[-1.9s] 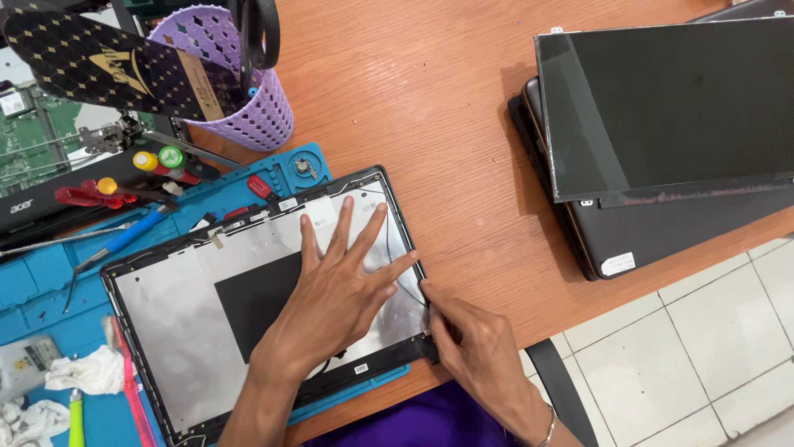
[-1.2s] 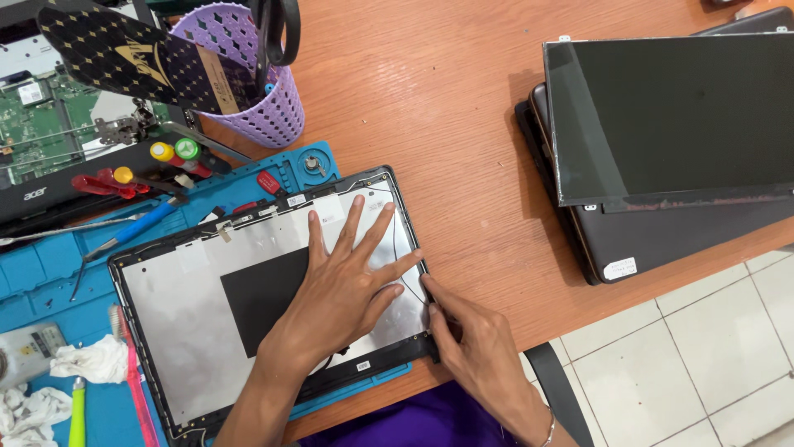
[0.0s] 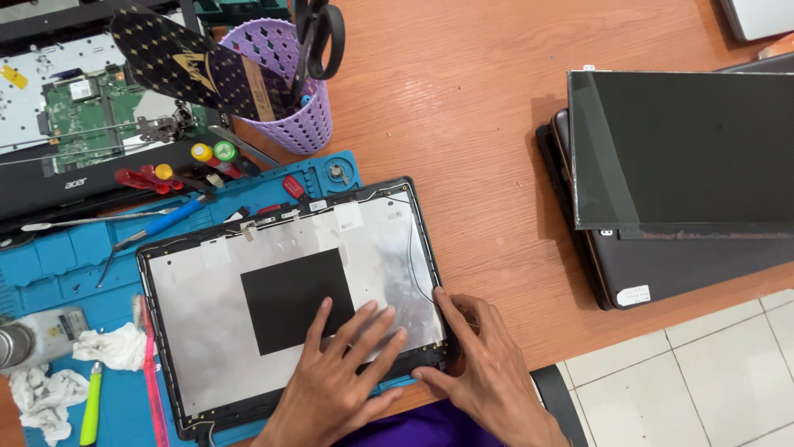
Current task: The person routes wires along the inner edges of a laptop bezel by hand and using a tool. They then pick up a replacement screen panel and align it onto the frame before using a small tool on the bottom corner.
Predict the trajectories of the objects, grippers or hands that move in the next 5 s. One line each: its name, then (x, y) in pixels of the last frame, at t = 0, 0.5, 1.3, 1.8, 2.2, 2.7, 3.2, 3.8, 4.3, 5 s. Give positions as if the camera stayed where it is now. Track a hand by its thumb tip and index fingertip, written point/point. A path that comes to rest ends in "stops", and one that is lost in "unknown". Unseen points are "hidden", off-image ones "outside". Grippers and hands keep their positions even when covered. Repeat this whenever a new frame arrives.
thin black and white antenna wires: (424, 293) (428, 285) (447, 313) (447, 293) (445, 289) (443, 287) stops
left hand: (398, 398)/(401, 336) (405, 381)/(399, 353) (350, 282)/(357, 253) (344, 204)/(352, 188) (340, 203)/(350, 189) (346, 213)/(358, 191) (346, 217)/(360, 191) (347, 220)/(360, 195) (346, 218)/(359, 188) (347, 215)/(362, 183)
right hand: (418, 380)/(439, 285) (417, 366)/(435, 272) (414, 263)/(438, 257) (393, 200)/(397, 188) (391, 191)/(400, 185) (392, 181)/(398, 174) (395, 192)/(396, 181) (386, 172)/(390, 166) (387, 172)/(386, 164) (390, 177)/(385, 168)

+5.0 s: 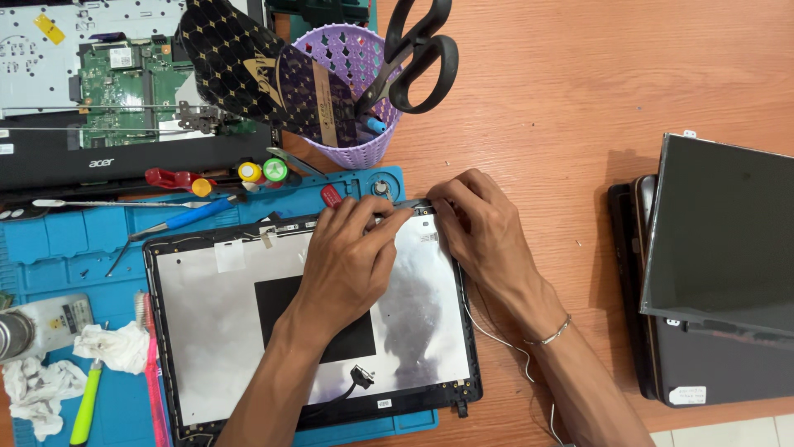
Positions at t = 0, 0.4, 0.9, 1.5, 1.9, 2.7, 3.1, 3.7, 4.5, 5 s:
thin black and white antenna wires: (484, 332) (484, 332) (488, 334) (488, 337) (488, 340) (487, 342) (503, 353) (510, 359) (501, 349) (512, 320)
left hand: (386, 240)/(408, 209) (390, 240)/(412, 202) (384, 242)/(407, 217) (389, 244)/(409, 211) (389, 245)/(407, 210) (367, 223)/(381, 210) stops
right hand: (438, 206)/(434, 196) (434, 199)/(433, 191) (432, 211)/(433, 204) (431, 215)/(429, 205) (429, 217)/(429, 205) (446, 267)/(473, 261) (464, 330)/(479, 313) (464, 315)/(474, 328) (458, 283)/(468, 265) (458, 247)/(480, 212)

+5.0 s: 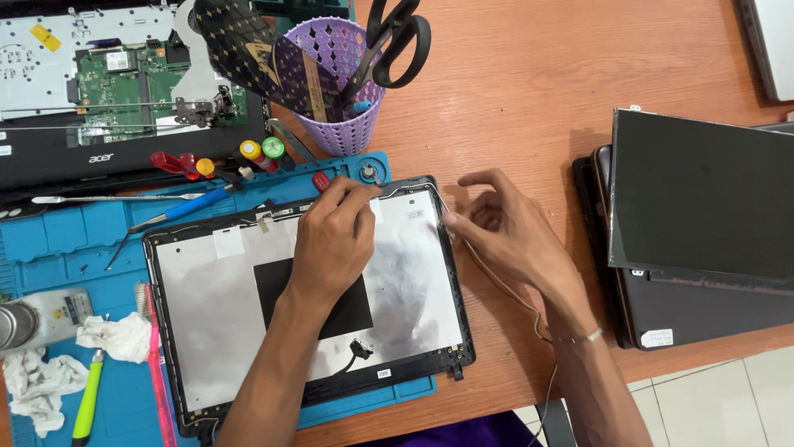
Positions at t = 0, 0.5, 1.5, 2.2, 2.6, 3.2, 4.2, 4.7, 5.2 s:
thin black and white antenna wires: (501, 286) (513, 272) (438, 167) (557, 230) (557, 233) (549, 228) (548, 227) (542, 224) (542, 222)
left hand: (363, 204)/(376, 191) (364, 205)/(376, 193) (374, 220)/(391, 193) (377, 220)/(395, 189) (382, 223)/(403, 186) (380, 222)/(402, 188) (397, 223)/(415, 183) (405, 222)/(415, 182) (407, 221)/(417, 180)
right hand: (448, 222)/(466, 191) (448, 194)/(449, 189) (415, 173)/(422, 169) (434, 190)/(436, 191) (441, 194)/(443, 193) (446, 179)/(449, 180) (445, 180)/(447, 183) (437, 183)/(438, 179) (439, 184)/(441, 175)

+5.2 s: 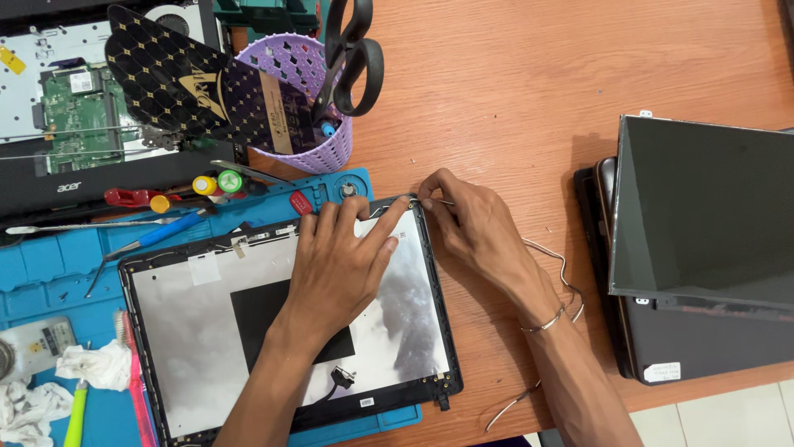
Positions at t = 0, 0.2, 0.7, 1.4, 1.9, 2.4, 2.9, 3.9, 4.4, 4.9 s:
thin black and white antenna wires: (537, 246) (536, 244) (538, 243) (539, 240) (542, 235) (541, 237) (543, 237) (552, 253) (552, 255) (551, 271)
left hand: (392, 243)/(402, 200) (393, 242)/(401, 201) (391, 244)/(401, 203) (391, 244)/(403, 202) (393, 245)/(404, 202) (393, 246)/(404, 200) (382, 242)/(403, 199) (364, 237)/(406, 192) (362, 228)/(410, 192) (362, 227)/(414, 195)
right hand: (427, 202)/(429, 193) (430, 203)/(429, 191) (425, 200)/(429, 195) (426, 200)/(434, 195) (430, 209)/(430, 198) (434, 201)/(435, 194) (429, 208)/(431, 198) (432, 211)/(434, 203) (430, 207)/(431, 204) (428, 223)/(428, 220)

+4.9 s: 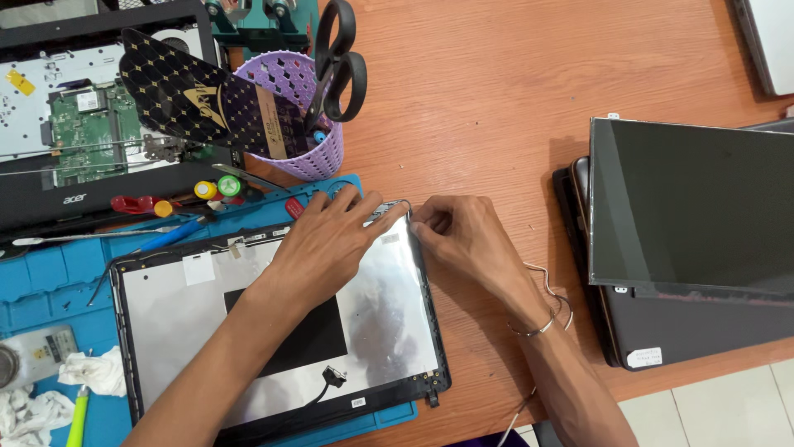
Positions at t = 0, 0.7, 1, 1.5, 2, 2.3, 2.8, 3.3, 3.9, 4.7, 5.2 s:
black laptop lid with silver foil lining: (284, 329) (270, 322) (273, 322) (272, 322) (271, 324) (274, 323) (271, 325) (272, 321) (269, 321) (279, 326) (278, 327)
thin black and white antenna wires: (535, 267) (518, 297) (520, 297) (522, 298) (521, 301) (514, 320) (501, 338) (409, 252) (429, 294) (423, 268) (418, 263)
left hand: (354, 233)/(402, 201) (369, 248)/(402, 213) (366, 249)/(403, 216) (351, 242)/(402, 213) (355, 242)/(400, 217) (360, 245)/(400, 212) (366, 241)/(402, 211) (354, 250)/(400, 213) (327, 264)/(363, 222) (158, 324)/(115, 300) (165, 344)/(117, 316)
right hand: (416, 227)/(417, 224) (418, 255)/(411, 241) (417, 254)/(412, 241) (417, 251)/(411, 233) (419, 262)/(412, 227) (415, 273)/(408, 229) (407, 285)/(401, 251) (410, 288)/(407, 259) (407, 291)/(415, 251) (418, 284)/(422, 234) (410, 277)/(407, 227)

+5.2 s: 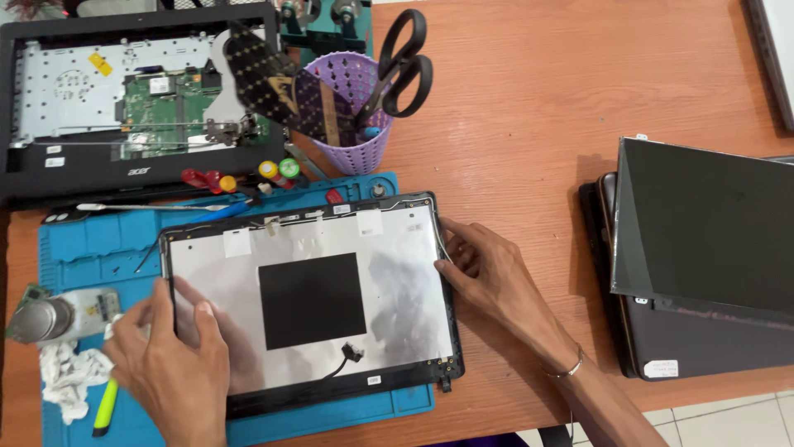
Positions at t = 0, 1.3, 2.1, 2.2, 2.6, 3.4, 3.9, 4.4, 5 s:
thin black and white antenna wires: (447, 255) (445, 234) (441, 231) (441, 231) (443, 229) (433, 238) (431, 242) stops
left hand: (205, 311)/(166, 280) (401, 231)/(422, 212) (399, 235)/(422, 214) (400, 237)/(422, 214) (400, 239)/(423, 214) (392, 238)/(419, 218) (390, 236)/(426, 215) (388, 246)/(428, 227) (387, 248)/(428, 229)
right hand: (438, 267)/(438, 220) (454, 246)/(453, 235) (444, 239)/(447, 236) (443, 240)/(447, 237) (448, 236)/(452, 237) (441, 259)/(446, 257) (442, 270)/(439, 255) (441, 271)/(439, 257) (431, 274)/(427, 252)

